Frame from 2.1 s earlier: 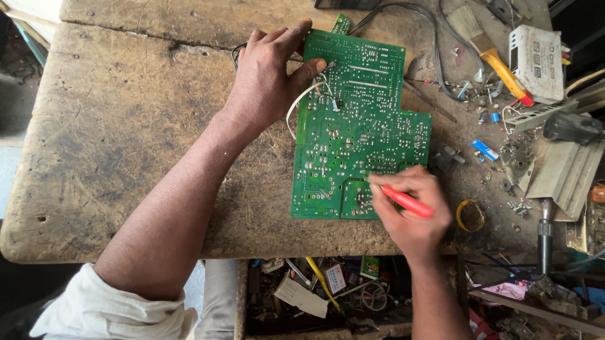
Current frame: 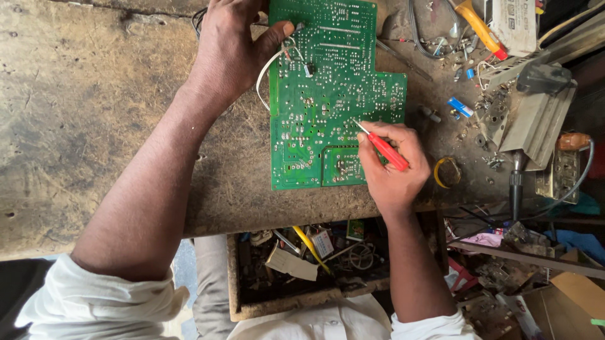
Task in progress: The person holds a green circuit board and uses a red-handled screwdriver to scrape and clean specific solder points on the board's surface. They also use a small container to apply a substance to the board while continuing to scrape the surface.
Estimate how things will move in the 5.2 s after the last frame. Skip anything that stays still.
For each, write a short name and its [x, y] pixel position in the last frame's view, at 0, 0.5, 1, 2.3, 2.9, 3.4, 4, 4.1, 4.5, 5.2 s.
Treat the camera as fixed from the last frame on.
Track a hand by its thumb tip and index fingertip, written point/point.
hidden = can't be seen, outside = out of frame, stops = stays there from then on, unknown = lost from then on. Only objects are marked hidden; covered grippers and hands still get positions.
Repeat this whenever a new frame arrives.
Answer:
red-handled screwdriver: [384, 148] [383, 149] [383, 147] [378, 148] [372, 152] [370, 152] [368, 156] [368, 156] [369, 156] [373, 155]
right hand: [364, 136]/[375, 128] [362, 138]/[374, 131] [362, 135]/[371, 127] [359, 138]/[367, 130] [351, 141]/[363, 134] [347, 143]/[359, 138] [347, 145]/[359, 140] [347, 146]/[358, 141] [348, 146]/[360, 141] [353, 144]/[364, 137]

